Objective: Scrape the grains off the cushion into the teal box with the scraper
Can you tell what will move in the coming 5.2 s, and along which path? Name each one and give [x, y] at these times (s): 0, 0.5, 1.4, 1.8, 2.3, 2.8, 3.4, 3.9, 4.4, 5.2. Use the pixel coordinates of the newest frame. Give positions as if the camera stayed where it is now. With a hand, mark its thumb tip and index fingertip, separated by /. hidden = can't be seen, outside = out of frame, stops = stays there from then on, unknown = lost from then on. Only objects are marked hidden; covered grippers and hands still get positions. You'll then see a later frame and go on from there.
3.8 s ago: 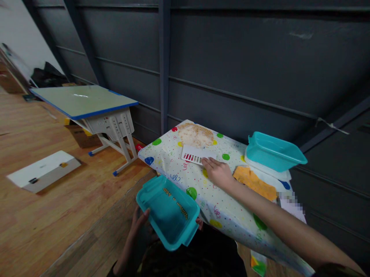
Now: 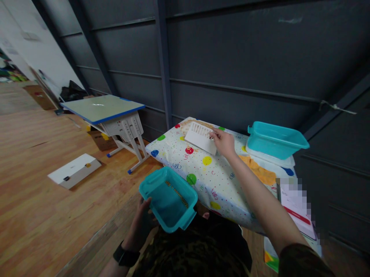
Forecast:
small teal plastic box with grains: [168, 199] [163, 190] [165, 187] [163, 187] [167, 188] stops
white slotted scraper: [202, 138] [203, 144] [201, 146] [197, 149] [194, 150] [194, 154] [185, 159] [194, 145] [194, 136] [190, 142]
left hand: [154, 197]/[152, 190] [149, 192]/[148, 186] [152, 188]/[149, 183] [150, 188]/[149, 184] [153, 188]/[152, 184] [153, 188]/[152, 186] [152, 187]/[153, 186] [154, 187]/[152, 183] stops
right hand: [211, 133]/[209, 130] [211, 135]/[210, 136] [209, 137]/[209, 139] [204, 141]/[204, 142] [199, 142]/[202, 144] [201, 147]/[202, 147] [190, 151]/[192, 151] [201, 138]/[202, 137] [203, 137]/[201, 136] [199, 142]/[194, 140]

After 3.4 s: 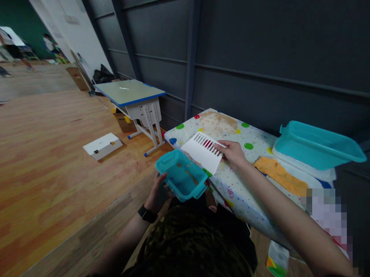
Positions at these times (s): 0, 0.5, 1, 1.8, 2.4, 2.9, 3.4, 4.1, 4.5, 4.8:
white slotted scraper: [203, 152] [215, 138] [215, 129] [210, 134] [206, 135] [202, 140] [204, 138] [206, 140] [209, 140] [209, 139]
right hand: [210, 144]/[211, 145] [224, 132]/[224, 132] [225, 132]/[223, 131] [219, 136]/[214, 133] [219, 142]/[211, 138] [216, 148]/[208, 144] [218, 146]/[209, 143] [222, 149]/[214, 145] stops

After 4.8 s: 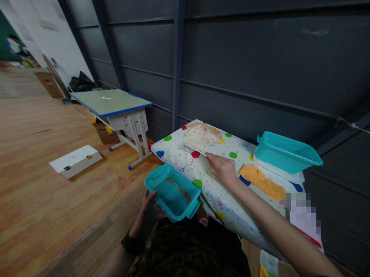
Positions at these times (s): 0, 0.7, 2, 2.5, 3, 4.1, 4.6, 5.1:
white slotted scraper: [197, 150] [194, 152] [199, 163] [195, 168] [187, 171] [198, 144] stops
right hand: [211, 160]/[204, 156] [210, 163]/[202, 158] [213, 173]/[205, 167] [212, 177]/[204, 171] [203, 179]/[196, 176] [209, 148]/[206, 146] [206, 151]/[203, 149] [210, 153]/[206, 150]

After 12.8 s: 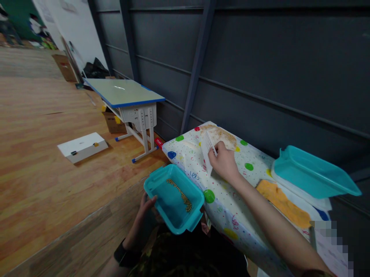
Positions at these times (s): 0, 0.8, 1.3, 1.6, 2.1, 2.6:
small teal plastic box with grains: [174, 199] [174, 198] [173, 199] [174, 203] [168, 208] [168, 208]
white slotted scraper: [208, 150] [202, 145] [208, 137] [236, 141] [225, 145] [223, 149]
left hand: [159, 194]/[155, 186] [160, 196]/[155, 186] [161, 197]/[155, 190] [161, 200]/[158, 190] [155, 205]/[153, 193] [157, 206]/[152, 191]
right hand: [210, 149]/[211, 150] [203, 141]/[203, 139] [216, 138]/[215, 138] [246, 144]/[243, 142] [238, 151]/[231, 148] [236, 152]/[229, 149]

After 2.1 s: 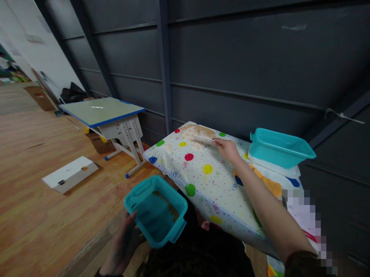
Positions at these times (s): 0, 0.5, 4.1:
small teal plastic box with grains: [156, 211] [157, 211] [163, 203]
white slotted scraper: [202, 140] [201, 144] [213, 145]
left hand: [141, 211]/[140, 201] [143, 211]/[140, 199] [148, 203]/[149, 197]
right hand: [214, 143]/[209, 142] [213, 145]/[207, 143] [218, 149]/[217, 153]

